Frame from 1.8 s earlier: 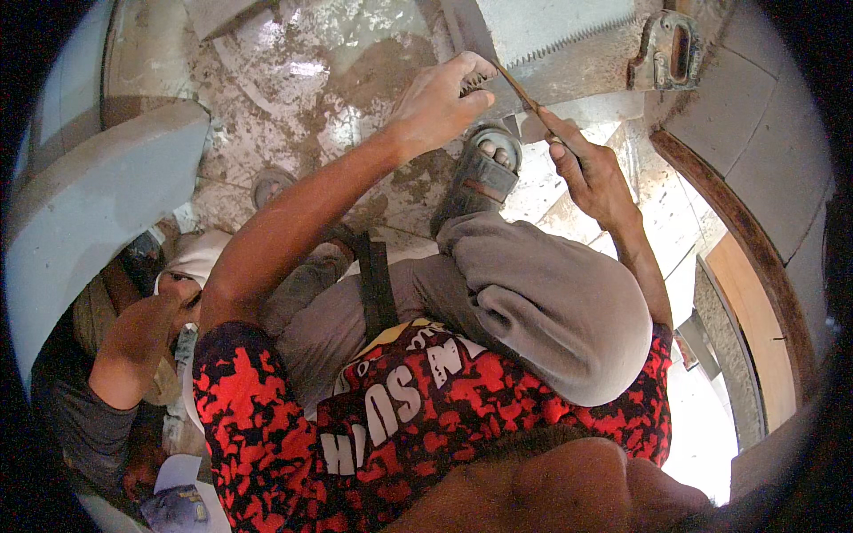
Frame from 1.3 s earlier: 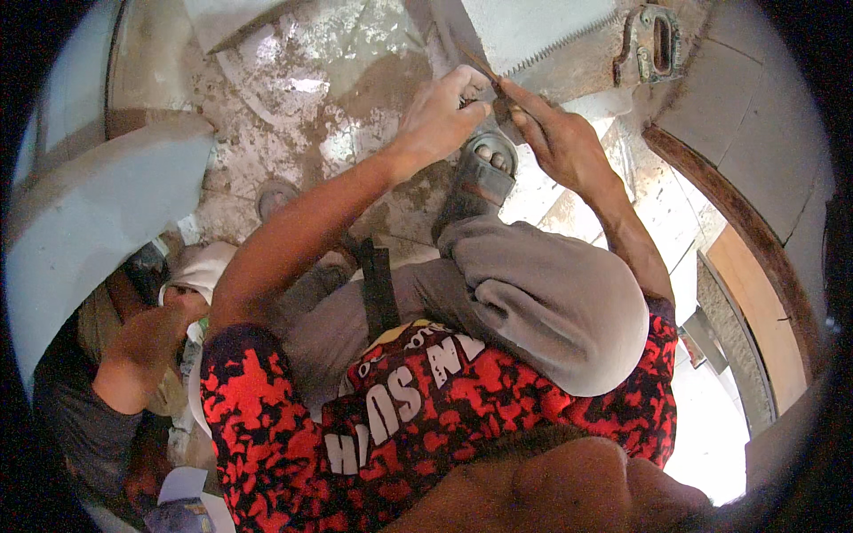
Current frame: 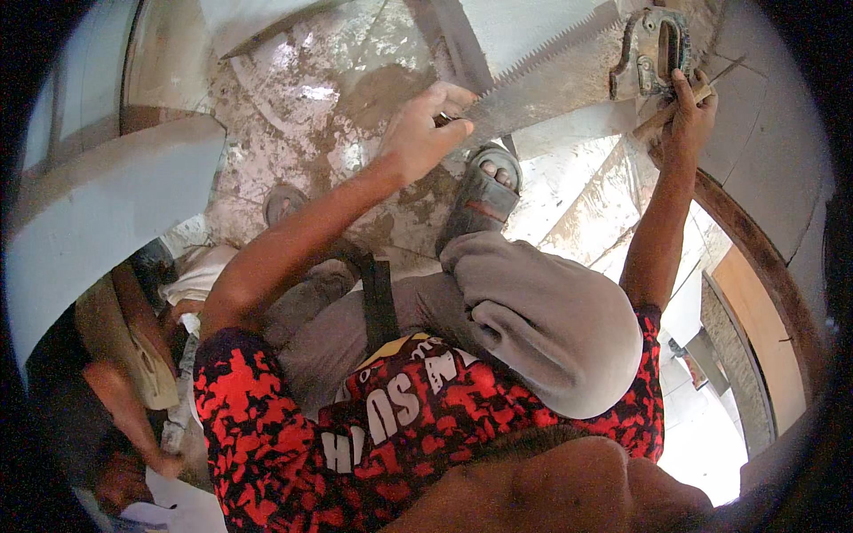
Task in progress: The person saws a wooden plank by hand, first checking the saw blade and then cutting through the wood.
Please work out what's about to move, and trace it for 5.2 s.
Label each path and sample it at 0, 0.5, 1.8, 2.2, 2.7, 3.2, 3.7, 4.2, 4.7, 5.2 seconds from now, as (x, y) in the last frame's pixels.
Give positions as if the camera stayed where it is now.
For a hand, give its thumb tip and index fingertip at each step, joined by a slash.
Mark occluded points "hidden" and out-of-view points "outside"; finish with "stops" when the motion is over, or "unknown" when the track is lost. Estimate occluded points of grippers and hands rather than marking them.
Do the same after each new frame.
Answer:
hand saw: (553, 83) (540, 87) outside outside hidden hidden hidden hidden (610, 467) (753, 323)
metal file with wooden handle: (690, 99) (682, 91) (613, 31) (680, 75) hidden hidden hidden hidden hidden hidden
left hand: (472, 128)/(466, 99) (467, 115)/(466, 98) outside (281, 83)/(307, 76) unknown
right hand: (678, 71)/(692, 71) (665, 65)/(675, 63) (609, 38)/(636, 18) (699, 44)/(674, 36) unknown

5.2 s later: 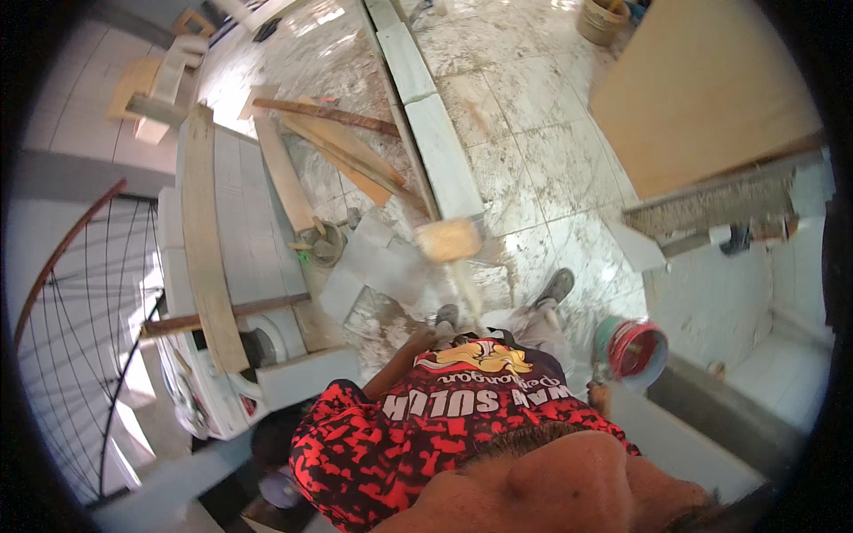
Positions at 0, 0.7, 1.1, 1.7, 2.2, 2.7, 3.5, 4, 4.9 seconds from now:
hand saw: (566, 265) (628, 156) (594, 81) (544, 9) outside outside (244, 47) (218, 79) (218, 91)
left hand: (440, 337)/(434, 332) (521, 253)/(517, 259) (476, 63)/(477, 74) (468, 45)/(470, 51) outside outside/(368, 8) (277, 68)/(280, 75) (210, 132)/(192, 139) (210, 137)/(191, 141)
right hand: (588, 385)/(588, 391) (643, 171)/(646, 170) (640, 136)/(639, 141) (550, 8)/(553, 12) outside outside (264, 32)/(255, 36) (239, 65)/(230, 66) (237, 76)/(230, 79)

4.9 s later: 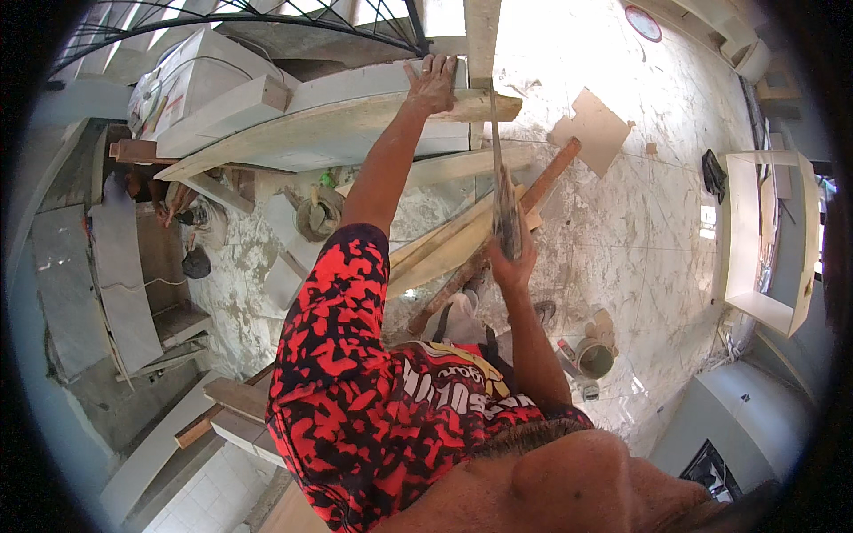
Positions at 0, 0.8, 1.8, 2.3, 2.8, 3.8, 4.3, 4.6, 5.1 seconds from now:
hand saw: (500, 173) (500, 162) (506, 131) (499, 142) (501, 177) (503, 177) (505, 142) (503, 194) (505, 177)
right hand: (493, 243)/(514, 210) (495, 228)/(518, 197) (503, 174)/(508, 156) (496, 193)/(511, 172) (496, 234)/(512, 203) (490, 234)/(515, 200) (494, 191)/(516, 165) (488, 267)/(517, 230) (497, 240)/(518, 208)

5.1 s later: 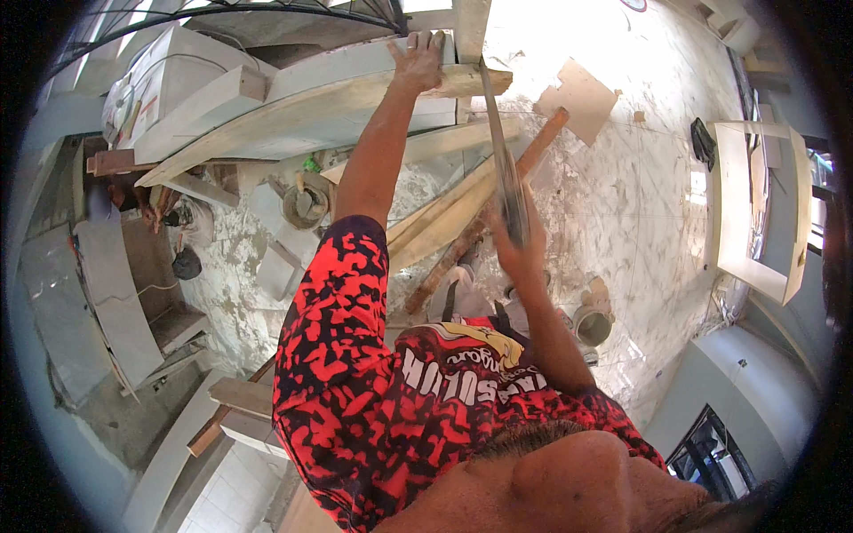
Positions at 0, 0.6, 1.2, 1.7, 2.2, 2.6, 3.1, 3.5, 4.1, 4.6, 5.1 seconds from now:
hand saw: (501, 153) (495, 106) (495, 155) (495, 173) (489, 140) (495, 124) (476, 145) (607, 88) (667, 78) outside outside
left hand: (437, 82)/(439, 34) (439, 78)/(442, 32) (433, 82)/(436, 36) (440, 82)/(440, 36) (441, 80)/(441, 33) (441, 80)/(441, 34) (440, 79)/(442, 31) (443, 78)/(433, 39) (475, 73)/(446, 92) (491, 99)/(473, 115) (476, 98)/(475, 110)
right hand: (496, 219)/(516, 185) (489, 151)/(503, 123) (490, 224)/(513, 185) (491, 240)/(511, 207) (477, 187)/(502, 156) (494, 180)/(503, 155) (459, 190)/(486, 148) (644, 173)/(647, 135) (730, 123)/(718, 94) outside outside

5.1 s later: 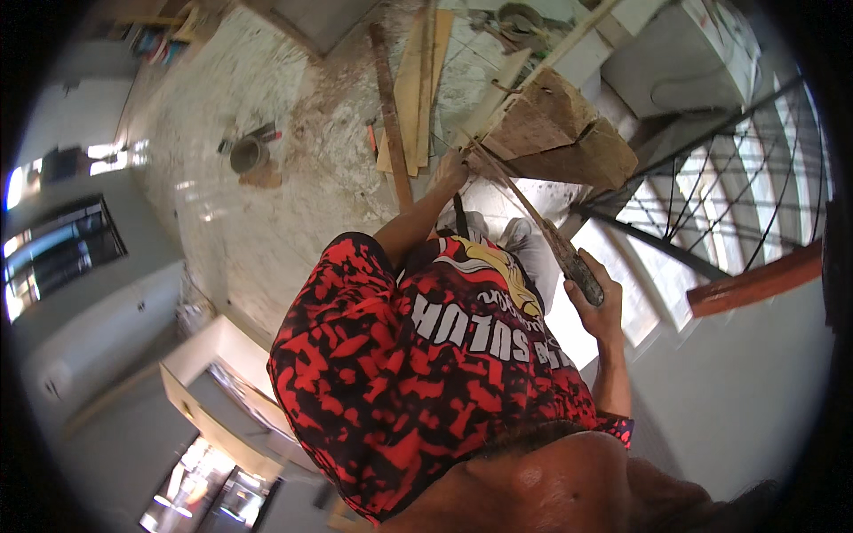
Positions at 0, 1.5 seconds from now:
hand saw: (540, 223) (543, 203)
left hand: (465, 164)/(458, 157) (446, 152)/(445, 146)
right hand: (566, 284)/(580, 254) (589, 249)/(592, 208)

